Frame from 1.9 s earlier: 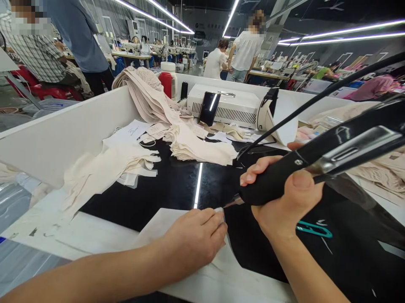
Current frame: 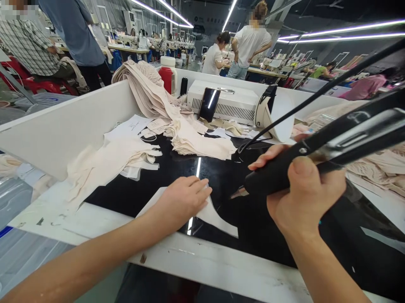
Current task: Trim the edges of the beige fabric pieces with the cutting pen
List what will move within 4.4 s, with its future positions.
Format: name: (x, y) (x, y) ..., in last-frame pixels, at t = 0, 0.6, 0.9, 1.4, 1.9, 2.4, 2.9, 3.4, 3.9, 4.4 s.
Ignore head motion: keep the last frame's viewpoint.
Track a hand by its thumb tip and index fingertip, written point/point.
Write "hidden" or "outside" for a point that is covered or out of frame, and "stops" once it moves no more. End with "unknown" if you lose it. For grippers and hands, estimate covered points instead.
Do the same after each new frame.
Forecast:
black corded cutting pen: (326, 147) (372, 179) (366, 178) (366, 177) (377, 189) (388, 194) (377, 192) (339, 172) (359, 179) (357, 185)
beige fabric piece: (184, 205) (174, 198) (173, 197) (174, 196) (172, 196) (173, 194) stops
left hand: (207, 197)/(208, 193) (226, 237)/(226, 223) (225, 237)/(227, 223) (225, 236)/(226, 222) (224, 236)/(226, 223) (221, 219)/(220, 220) stops
right hand: (287, 153)/(299, 151) (316, 185)/(316, 168) (315, 186)/(312, 169) (309, 184)/(308, 168) (321, 195)/(319, 174) (324, 201)/(324, 177) (319, 191)/(322, 173) (286, 177)/(292, 162) (303, 182)/(306, 179) (303, 191)/(304, 174)

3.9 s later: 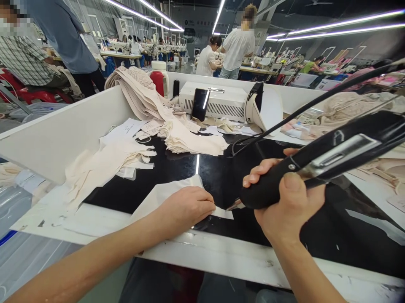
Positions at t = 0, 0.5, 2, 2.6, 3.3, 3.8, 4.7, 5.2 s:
black corded cutting pen: (323, 160) (318, 164) hidden (285, 142) (272, 146) (266, 150) (289, 151) (284, 151)
beige fabric piece: (170, 191) (169, 190) (192, 221) (184, 219) (183, 221) (183, 221) (176, 226) (170, 216)
left hand: (213, 209)/(212, 214) (214, 209)/(213, 214) (192, 210)/(191, 220) (201, 210)/(210, 192) (200, 212)/(205, 196) (198, 212)/(208, 196) (179, 208)/(188, 210) (182, 183)/(192, 185)

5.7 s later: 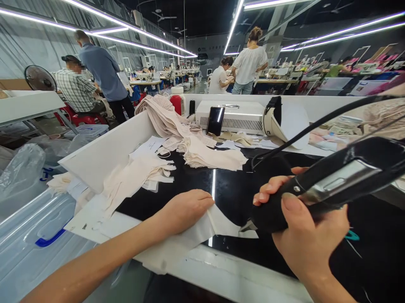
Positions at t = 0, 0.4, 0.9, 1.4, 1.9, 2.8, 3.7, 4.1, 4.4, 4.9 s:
black corded cutting pen: (326, 185) (319, 176) (272, 147) (266, 148) (283, 150) (295, 156) (298, 164) (306, 165) (307, 173) (304, 169)
beige fabric piece: (193, 236) (198, 235) (196, 238) (196, 237) (196, 236) (194, 241) (195, 238) (193, 235) (190, 211) (185, 207)
left hand: (205, 205)/(210, 208) (203, 208)/(211, 210) (206, 210)/(212, 212) (206, 209)/(212, 211) (205, 209)/(212, 211) (213, 217)/(215, 220) (206, 219)/(215, 221) (203, 217)/(211, 219) (209, 216)/(211, 221) (208, 226)/(214, 229)
right hand: (274, 187)/(292, 175) (271, 177)/(290, 166) (234, 151)/(248, 151) (230, 153)/(243, 152) (237, 156)/(253, 151) (249, 161)/(266, 157) (252, 169)/(267, 164) (257, 171)/(273, 166) (255, 173)/(277, 163) (258, 175)/(273, 172)

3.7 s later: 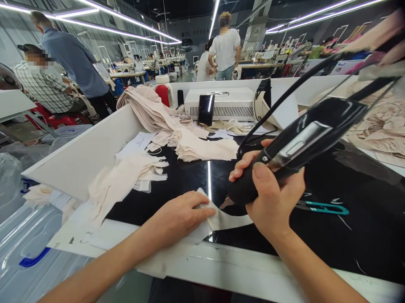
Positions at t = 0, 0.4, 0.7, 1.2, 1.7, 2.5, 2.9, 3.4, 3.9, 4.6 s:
black corded cutting pen: (294, 149) (303, 149) (303, 157) (301, 153) (299, 158) (273, 152) (299, 146) (383, 140) stops
beige fabric piece: (195, 234) (192, 232) (187, 207) (181, 204) (188, 205) (189, 203) (208, 222) (213, 201) (204, 147) (201, 145)
left hand: (204, 213)/(214, 215) (201, 212)/(209, 213) (207, 211)/(210, 214) (206, 221)/(213, 222) (215, 223)/(224, 223) (220, 224)/(227, 223) (216, 212)/(219, 213) (217, 161)/(217, 162) (189, 128)/(192, 125) (153, 149)/(150, 153)
right hand: (249, 160)/(263, 152) (255, 161)/(270, 153) (251, 164)/(273, 150) (256, 165)/(270, 160) (259, 165)/(269, 161) (238, 160)/(252, 160) (256, 161)/(270, 153) (216, 206)/(216, 196) (220, 135)/(217, 138) (204, 160)/(198, 162)

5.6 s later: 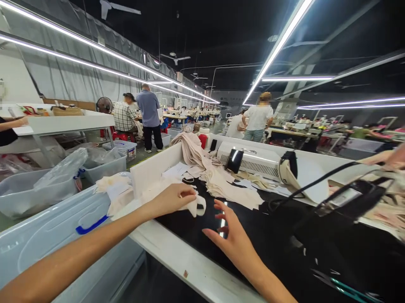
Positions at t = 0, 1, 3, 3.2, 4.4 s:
beige fabric piece: (187, 205) (209, 274) (215, 287) (209, 262) (202, 226)
left hand: (195, 196)/(194, 201) (231, 264)/(211, 269) (214, 273)/(203, 277) (197, 244)/(191, 250) (224, 258)/(232, 252)
right hand: (206, 227)/(211, 202) (226, 234)/(225, 238) unknown

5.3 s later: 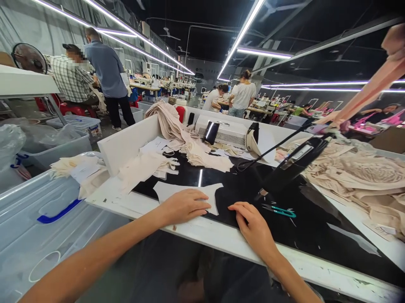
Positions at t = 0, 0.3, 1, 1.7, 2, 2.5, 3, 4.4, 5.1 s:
black corded cutting pen: (293, 164) (293, 164) (300, 163) (291, 176) (284, 176) (282, 175) (283, 175) (286, 173) (281, 172)
left hand: (206, 212)/(210, 208) (207, 214)/(210, 210) (209, 217)/(210, 214) (219, 220)/(216, 218) (221, 221)/(218, 217) (220, 210)/(218, 213) (216, 209)/(220, 215) (217, 215)/(220, 219) (218, 215)/(219, 218)
right hand: (237, 210)/(226, 210) (238, 211)/(228, 210) (277, 166)/(287, 159) (261, 178)/(274, 174) (255, 176)/(269, 174) (253, 177)/(268, 174) (253, 175)/(268, 174) (257, 172)/(273, 171) (251, 172)/(267, 172)

